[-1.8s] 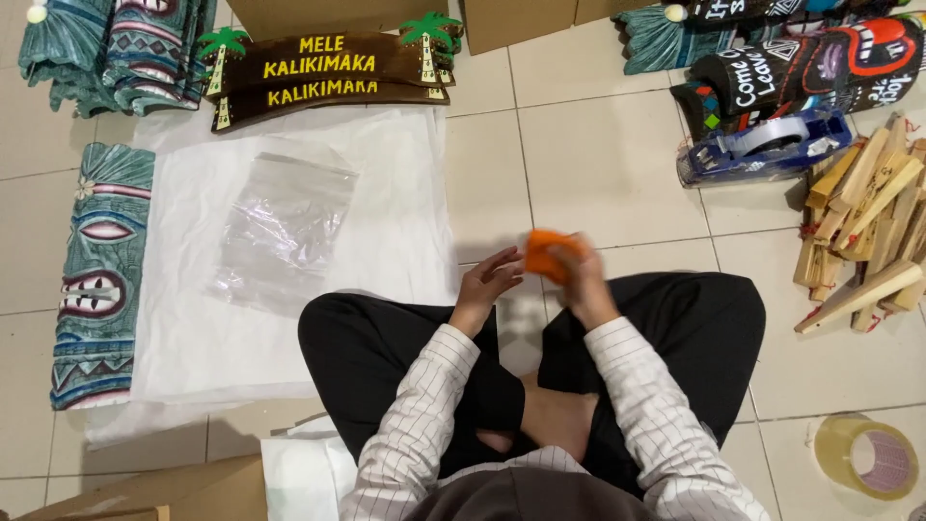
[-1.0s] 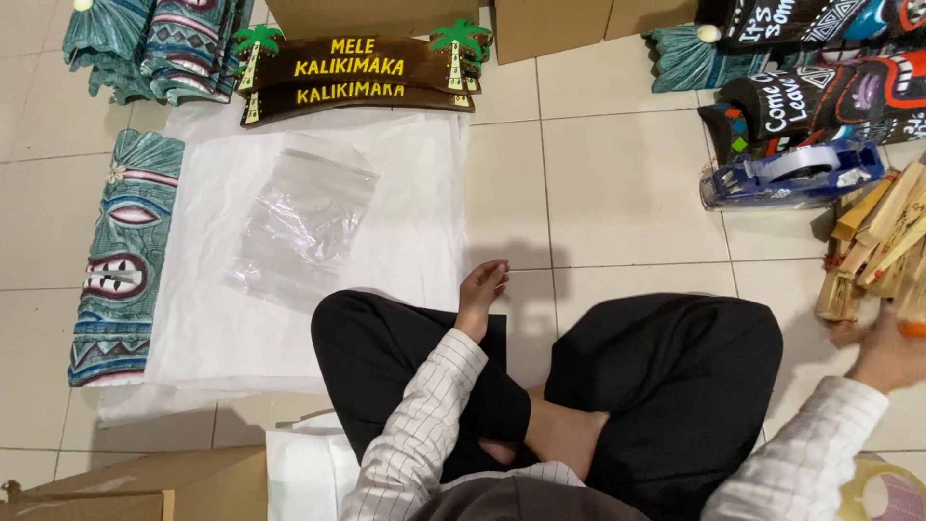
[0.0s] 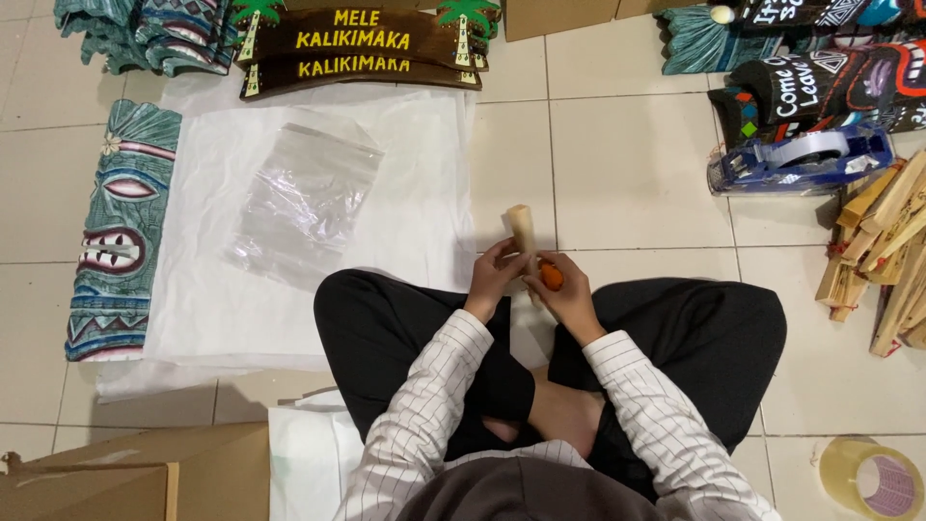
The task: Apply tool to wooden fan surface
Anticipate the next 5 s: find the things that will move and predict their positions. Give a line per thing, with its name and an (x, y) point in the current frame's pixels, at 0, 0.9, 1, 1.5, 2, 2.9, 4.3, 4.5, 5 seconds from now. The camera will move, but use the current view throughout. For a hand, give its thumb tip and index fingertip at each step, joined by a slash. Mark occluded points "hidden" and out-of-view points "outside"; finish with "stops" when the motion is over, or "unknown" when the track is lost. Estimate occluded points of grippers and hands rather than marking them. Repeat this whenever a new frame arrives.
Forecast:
orange cloth: (550, 275) (553, 274) (553, 270) (542, 271) (537, 266) hidden (569, 274) stops
wooden folding fan with butterfly print: (525, 249) (505, 253) (502, 252) (504, 253) (505, 252) (545, 245) (563, 252) stops
left hand: (533, 251)/(520, 237) (513, 240)/(507, 230) (511, 239)/(506, 229) (498, 233)/(511, 231) (501, 238)/(503, 229) (526, 253)/(530, 233) (562, 274)/(556, 256) stops
right hand: (521, 277)/(536, 250) (545, 258)/(553, 251) (554, 252)/(566, 247) (539, 262)/(548, 243) (529, 271)/(539, 245) (522, 247)/(538, 230) (585, 222)/(594, 214) (584, 223)/(591, 216) (570, 224)/(582, 214)

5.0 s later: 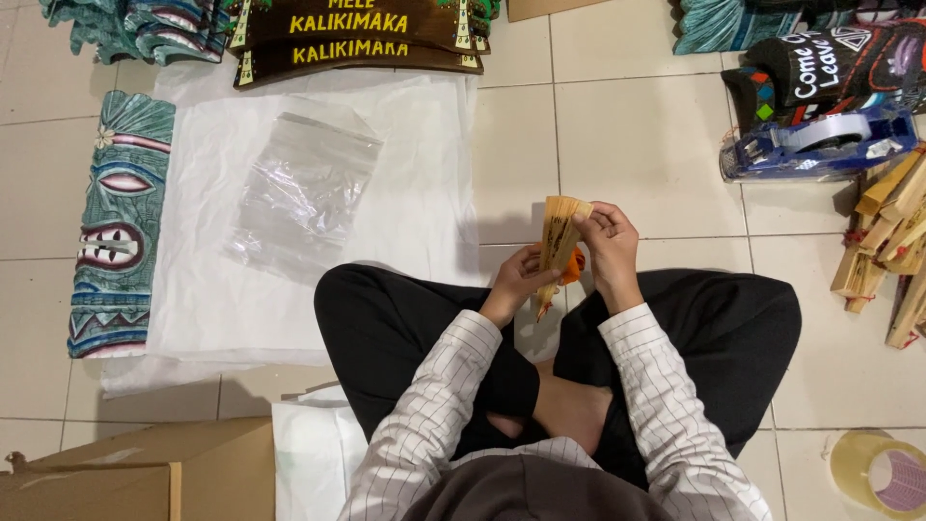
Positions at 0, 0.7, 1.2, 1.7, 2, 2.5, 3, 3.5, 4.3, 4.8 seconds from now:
left hand: (558, 270)/(552, 248) (561, 264)/(550, 243) (552, 258)/(541, 237) (552, 260)/(540, 237) (552, 259)/(542, 237) (551, 257)/(541, 238) (545, 251)/(535, 235) (538, 248)/(529, 233) (553, 259)/(547, 241) (546, 252)/(538, 237)
right hand: (572, 214)/(584, 204) (574, 213)/(584, 201) (585, 214)/(593, 204) (575, 217)/(586, 202) (571, 218)/(582, 209) (556, 231)/(566, 219) (568, 215)/(576, 209) (568, 215)/(577, 207) (559, 216)/(567, 204) (567, 214)/(578, 204)

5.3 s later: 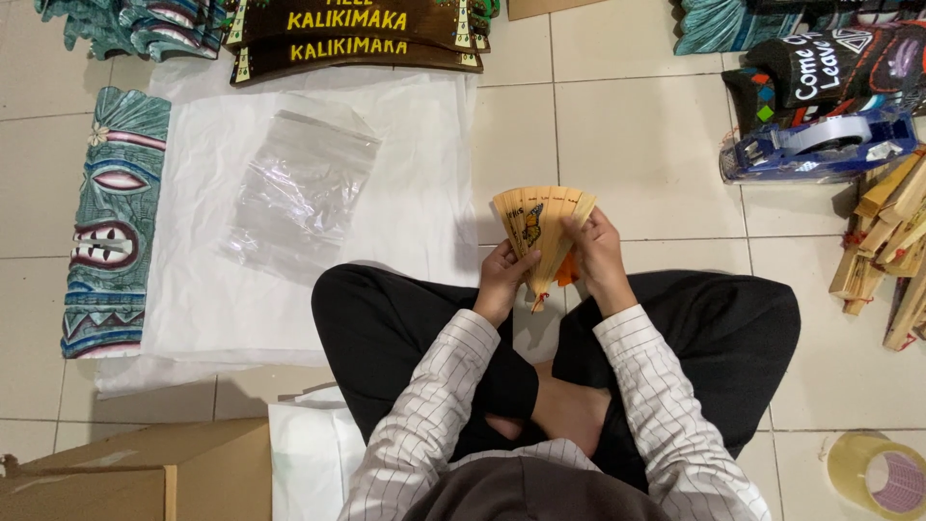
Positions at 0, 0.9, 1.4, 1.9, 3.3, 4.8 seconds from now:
orange cloth: (567, 268) (567, 268) (567, 268) hidden (554, 255) (578, 225)
wooden folding fan with butterfly print: (543, 236) (543, 233) (546, 237) (534, 238) (499, 225) (503, 230)
left hand: (541, 249)/(532, 235) (537, 244)/(526, 231) (558, 257)/(524, 228) (544, 276)/(509, 233) (504, 243)/(474, 218) (513, 242)/(489, 222)
right hand: (556, 214)/(566, 198) (551, 218)/(554, 210) (573, 212)/(579, 197) (610, 198)/(622, 168) (547, 281)/(536, 263) (594, 237)/(570, 218)

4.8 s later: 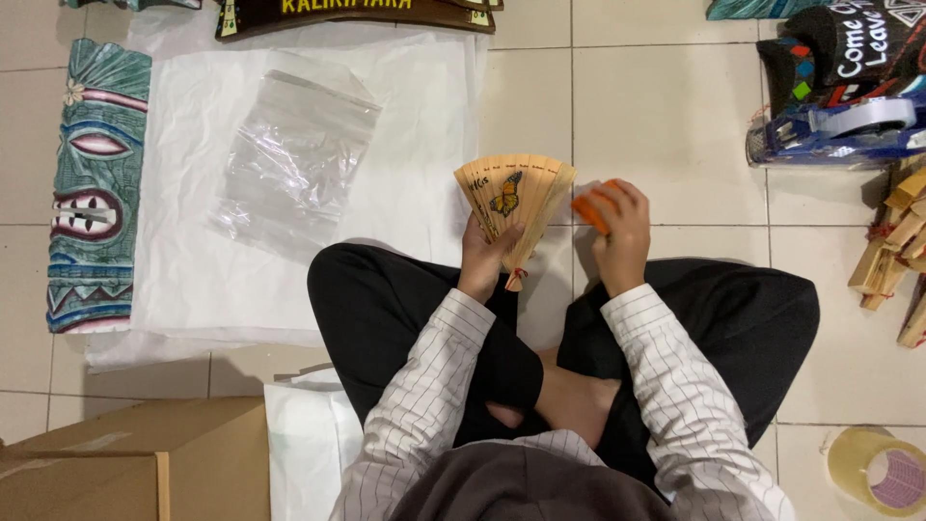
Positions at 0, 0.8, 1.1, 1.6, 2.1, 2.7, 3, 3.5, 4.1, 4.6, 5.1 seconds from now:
orange cloth: (599, 207) (620, 199) (633, 200) (623, 202) (615, 218) stops
wooden folding fan with butterfly print: (515, 207) (530, 216) (537, 216) (537, 218) (530, 215) (546, 221) (553, 262) (554, 369) (552, 375) (552, 316) (559, 271)
left hand: (526, 221)/(499, 198) (536, 231)/(511, 203) (541, 233)/(515, 205) (544, 238)/(524, 209) (535, 230)/(509, 205) (554, 242)/(531, 213) (531, 278)/(536, 251) (527, 335)/(526, 343) (517, 337)/(511, 357) (554, 281)/(527, 291) (548, 242)/(556, 231)
right hand: (610, 217)/(587, 197) (628, 206)/(608, 185) (638, 202)/(620, 180) (614, 204)/(590, 201) (605, 234)/(601, 197) (597, 204)/(598, 200) (598, 250)/(612, 246) (687, 376)/(694, 366) (678, 397)/(676, 347) (655, 290)/(663, 284) (634, 227)/(638, 246)

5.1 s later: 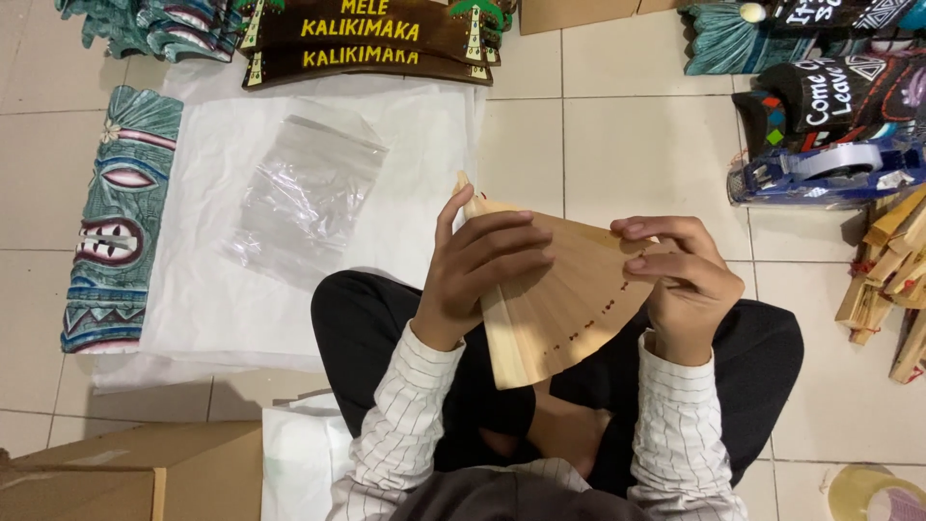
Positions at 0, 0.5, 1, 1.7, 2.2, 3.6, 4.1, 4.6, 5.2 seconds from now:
wooden folding fan with butterfly print: (553, 289) (559, 257) (548, 224) (552, 242) (573, 193) (585, 187) (580, 184) (591, 179) (588, 180)
left hand: (541, 262)/(548, 252) (534, 242)/(549, 227) (539, 225)/(548, 210) (531, 207)/(528, 187) (518, 168)/(516, 155) (536, 179)/(510, 151) (530, 169)/(514, 154) (542, 186)/(522, 168) (547, 199)/(527, 177)
right hand: (622, 250)/(626, 268) (614, 204)/(640, 176) (579, 237)/(580, 199) (649, 187)/(579, 195) (545, 251)/(573, 228) (565, 235)/(593, 214) (554, 234)/(583, 214) (569, 226)/(597, 206) (564, 231)/(589, 214)

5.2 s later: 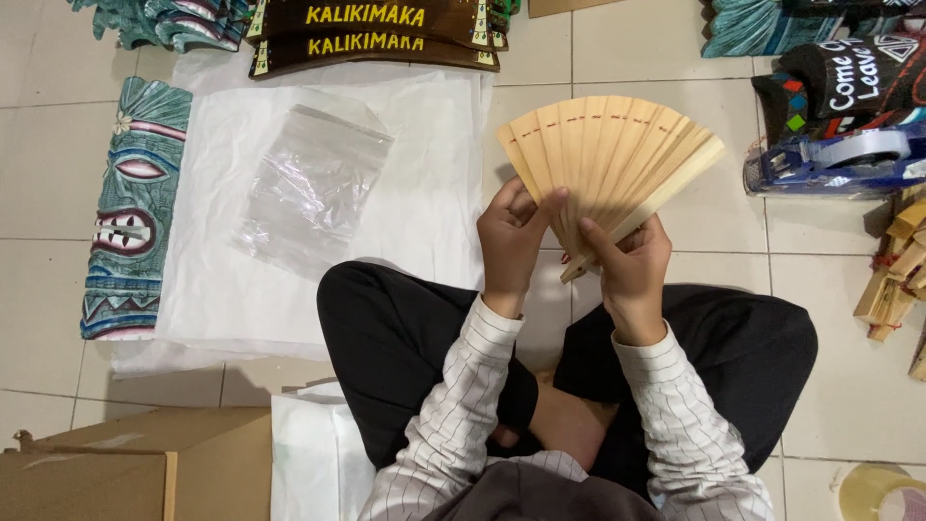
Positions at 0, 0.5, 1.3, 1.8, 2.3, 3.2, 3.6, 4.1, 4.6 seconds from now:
wooden folding fan with butterfly print: (605, 174) (602, 174) (617, 171) (550, 167) (589, 193) (598, 206) (591, 214) (600, 244) (605, 247)
left hand: (561, 193)/(541, 170) (557, 184)/(548, 174) (564, 201)/(504, 166) (570, 210)/(563, 201) (563, 225)/(565, 213) (588, 227)/(573, 216) (581, 237)/(566, 226) (586, 268)/(578, 263) (591, 273)/(583, 256)
right hand: (579, 226)/(605, 209) (584, 225)/(606, 214) (593, 225)/(621, 208) (564, 244)/(571, 198) (634, 214)/(612, 200) (609, 204)/(621, 190) (654, 206)/(662, 193) (682, 206)/(706, 191) (683, 217)/(701, 207)

